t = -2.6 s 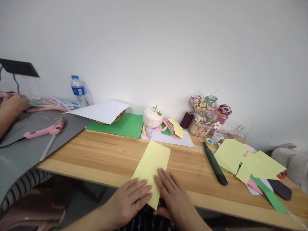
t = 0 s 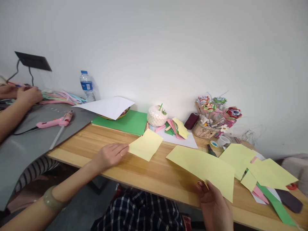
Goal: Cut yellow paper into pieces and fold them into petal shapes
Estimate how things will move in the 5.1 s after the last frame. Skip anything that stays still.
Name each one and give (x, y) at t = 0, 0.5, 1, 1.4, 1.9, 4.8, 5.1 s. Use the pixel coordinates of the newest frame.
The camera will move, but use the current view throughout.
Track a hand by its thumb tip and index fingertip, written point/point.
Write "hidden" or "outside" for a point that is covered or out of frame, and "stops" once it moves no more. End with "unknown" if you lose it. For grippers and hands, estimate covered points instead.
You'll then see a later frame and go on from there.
folded yellow paper: (205, 168) (203, 167) (202, 169) (178, 168) (168, 172) (160, 168) (161, 168)
long yellow paper strip: (146, 145) (131, 106) (135, 131) stops
left hand: (125, 151)/(129, 151) (105, 98)/(106, 99) (124, 145)/(133, 140) (164, 177)/(167, 177) (160, 178)/(158, 185) (148, 167)/(152, 166) (148, 167)/(152, 167)
right hand: (206, 180)/(208, 178) (203, 180)/(206, 177) (203, 180)/(204, 175) (181, 201)/(177, 189) (182, 182)/(177, 180) unknown

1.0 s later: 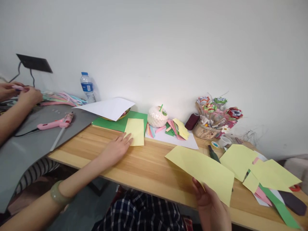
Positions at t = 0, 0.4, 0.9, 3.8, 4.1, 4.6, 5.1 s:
folded yellow paper: (203, 170) (178, 169) (169, 173) (161, 169) (161, 169) (162, 170) (161, 174)
left hand: (124, 146)/(133, 142) (164, 179)/(168, 179) (160, 180)/(158, 187) (148, 168)/(152, 167) (149, 168)/(153, 168) (149, 167)/(152, 168) (148, 174)/(151, 174)
right hand: (204, 181)/(205, 176) (181, 203)/(177, 190) (182, 184)/(177, 181) unknown

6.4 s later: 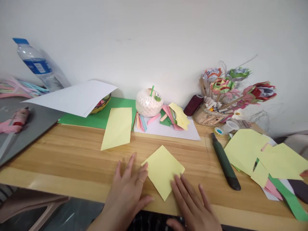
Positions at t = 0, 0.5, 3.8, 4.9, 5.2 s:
dark green craft knife: (225, 162) (225, 162) (189, 229) (182, 174) (210, 159)
left hand: (155, 192)/(148, 171) (165, 215)/(170, 198) unknown
right hand: (167, 216)/(171, 184) (174, 213)/(177, 178) outside/(194, 230) (192, 194)/(187, 172) (214, 174)/(213, 159)

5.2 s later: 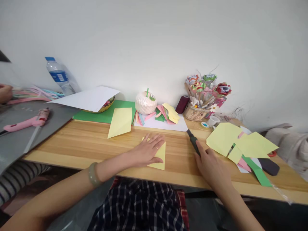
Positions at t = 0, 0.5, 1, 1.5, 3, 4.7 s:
dark green craft knife: (194, 143) (211, 151) stops
folded yellow paper: (155, 154) (151, 161) (151, 155) (153, 161) (159, 161) (157, 159)
left hand: (163, 163)/(165, 143) (157, 181)/(164, 179) (149, 149)/(146, 149) (148, 139)/(147, 144) (148, 163)/(148, 169) (144, 158)/(147, 154)
right hand: (197, 153)/(198, 143) (175, 164)/(172, 152) (165, 157)/(164, 162) (169, 152)/(165, 154) (174, 169)/(172, 162) unknown

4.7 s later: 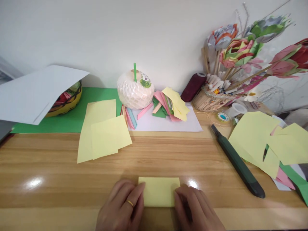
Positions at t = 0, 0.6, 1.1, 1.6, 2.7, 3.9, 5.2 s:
dark green craft knife: (238, 162) (238, 162) (238, 162) (238, 162) (238, 162) (238, 162) (177, 226)
folded yellow paper: (159, 192) (159, 191) (159, 191) (159, 191) (162, 196) (152, 186) (145, 171)
left hand: (138, 192)/(143, 184) (138, 193)/(144, 184) (139, 193)/(144, 183) (138, 192)/(143, 182) (157, 215)/(166, 204) outside/(147, 211) (141, 171)/(147, 151)

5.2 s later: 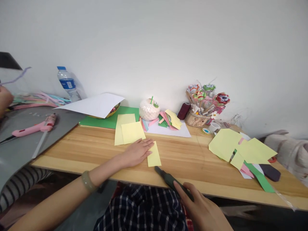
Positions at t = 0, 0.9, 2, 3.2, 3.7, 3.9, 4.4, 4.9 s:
dark green craft knife: (172, 182) (174, 184) (168, 161) (203, 160) stops
folded yellow paper: (154, 155) (153, 155) (153, 154) (154, 160) (189, 120) (177, 120) (174, 120) (174, 120)
small yellow paper square: (133, 132) (133, 132) (133, 132) (134, 130) (134, 129) (134, 129) (151, 140) (153, 164)
left hand: (152, 152)/(155, 144) (154, 163)/(155, 143) (155, 163)/(155, 143) (145, 144)/(146, 134) (132, 134)/(135, 137) (131, 133)/(134, 134) (138, 142)/(144, 144) (145, 174)/(147, 174)
right hand: (199, 206)/(175, 183) (202, 212)/(179, 184) (178, 173)/(171, 160) (152, 181)/(152, 160) (189, 127)/(186, 120) (178, 123)/(179, 117) (178, 146)/(178, 131) (167, 174)/(162, 170)

